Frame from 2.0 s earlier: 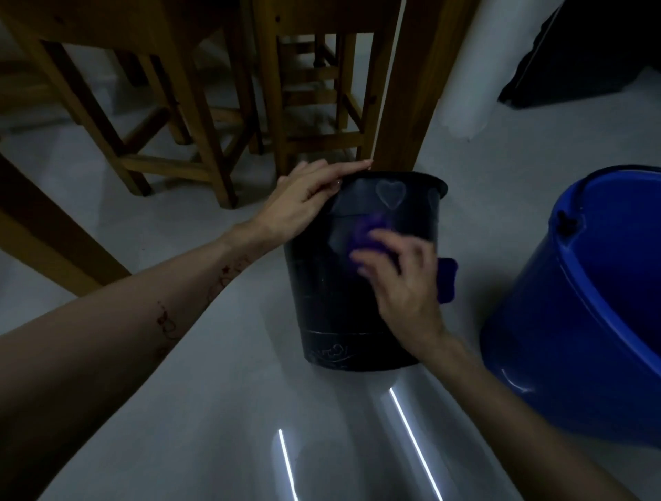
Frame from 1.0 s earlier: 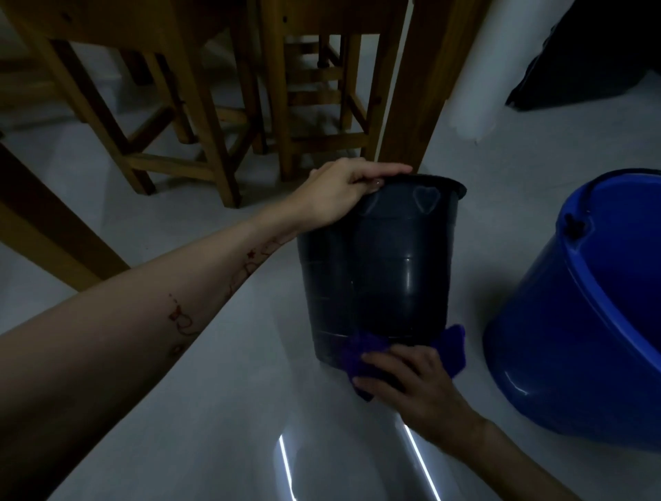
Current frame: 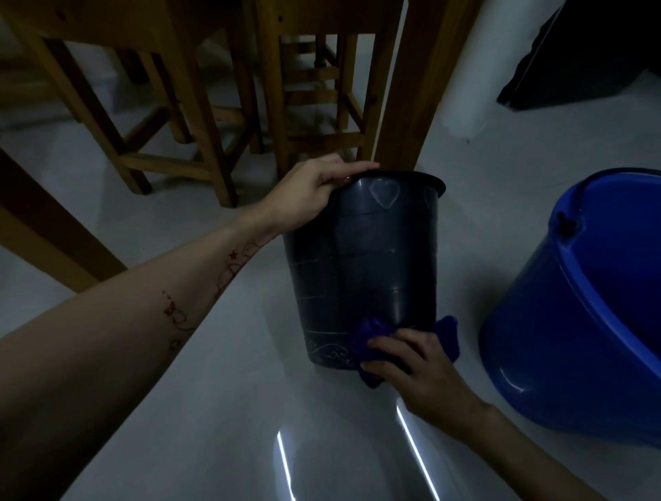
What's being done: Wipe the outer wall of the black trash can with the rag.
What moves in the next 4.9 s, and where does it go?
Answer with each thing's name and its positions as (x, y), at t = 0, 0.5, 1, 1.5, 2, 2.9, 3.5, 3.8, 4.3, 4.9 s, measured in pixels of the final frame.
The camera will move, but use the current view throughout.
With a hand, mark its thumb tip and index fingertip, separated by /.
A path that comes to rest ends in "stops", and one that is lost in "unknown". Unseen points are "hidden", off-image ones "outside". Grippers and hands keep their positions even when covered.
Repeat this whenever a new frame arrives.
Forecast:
black trash can: (364, 269) (364, 271) (374, 273) (360, 269) (350, 266) (354, 267) (360, 268) (359, 268) (367, 275) (368, 270)
purple rag: (384, 343) (371, 247) (447, 224) (370, 327) (399, 242) (427, 283) (382, 323) (383, 340) (383, 235) (398, 284)
left hand: (337, 179)/(373, 164) (337, 184)/(369, 167) (354, 176)/(367, 185) (358, 169)/(371, 175) (350, 159)/(363, 167) (355, 165)/(368, 171) (361, 167)/(371, 171) (340, 170)/(346, 191) (366, 171)/(377, 183) (368, 168)/(377, 181)
right hand: (387, 360)/(368, 353) (353, 263)/(349, 254) (449, 235)/(447, 222) (352, 346)/(345, 345) (405, 236)/(399, 229) (431, 296)/(418, 277) (348, 369)/(340, 340) (367, 366)/(345, 353) (375, 253)/(358, 233) (410, 299)/(385, 290)

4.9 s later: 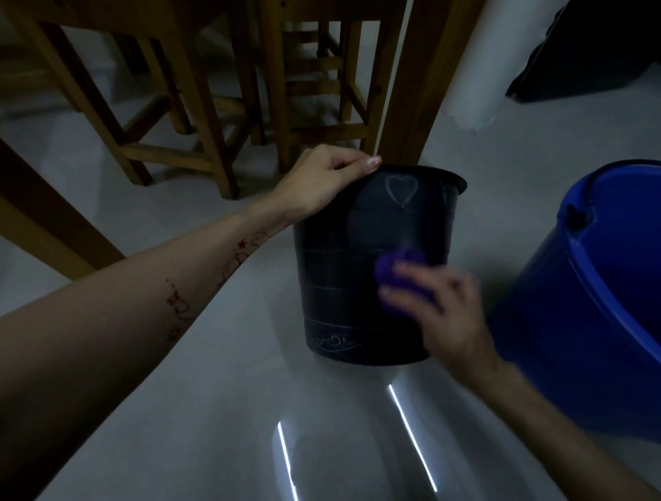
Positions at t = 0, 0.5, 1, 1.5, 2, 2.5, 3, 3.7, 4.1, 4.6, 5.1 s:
black trash can: (372, 262) (380, 264) (383, 264) (385, 260) (384, 260) (380, 258) (370, 263) (379, 262) (380, 262) (386, 258) (384, 265)
purple rag: (403, 277) (397, 307) (425, 196) (391, 346) (436, 196) (398, 342) (446, 227) (384, 351) (417, 206) (388, 346) (405, 347)
left hand: (373, 158)/(382, 172) (370, 147)/(381, 160) (393, 156)/(389, 181) (397, 153)/(391, 177) (372, 159)/(379, 178) (371, 155)/(376, 174) (353, 152)/(361, 176) (362, 158)/(374, 174) (375, 156)/(386, 168) (375, 159)/(385, 170) (380, 206)/(381, 192)
right hand: (415, 292)/(390, 282) (362, 321)/(344, 316) (419, 216)/(417, 191) (364, 365)/(353, 360) (435, 210)/(429, 191) (372, 360)/(359, 354) (446, 240)/(443, 217) (364, 376)/(351, 371) (412, 222)/(406, 202) (355, 371)/(344, 367) (396, 361)/(376, 354)

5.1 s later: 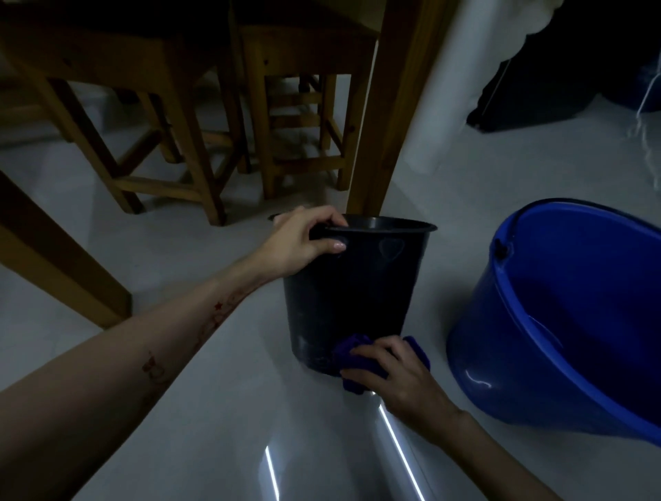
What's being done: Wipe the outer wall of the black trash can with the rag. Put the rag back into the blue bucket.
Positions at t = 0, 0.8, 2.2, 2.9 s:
black trash can: (353, 289) (325, 272) (319, 274) (319, 274)
purple rag: (370, 359) (420, 325) outside (617, 402)
left hand: (346, 243)/(347, 231) (309, 334)/(330, 305) outside (602, 345)/(602, 322)
right hand: (362, 372)/(346, 366) (420, 322)/(405, 296) outside outside

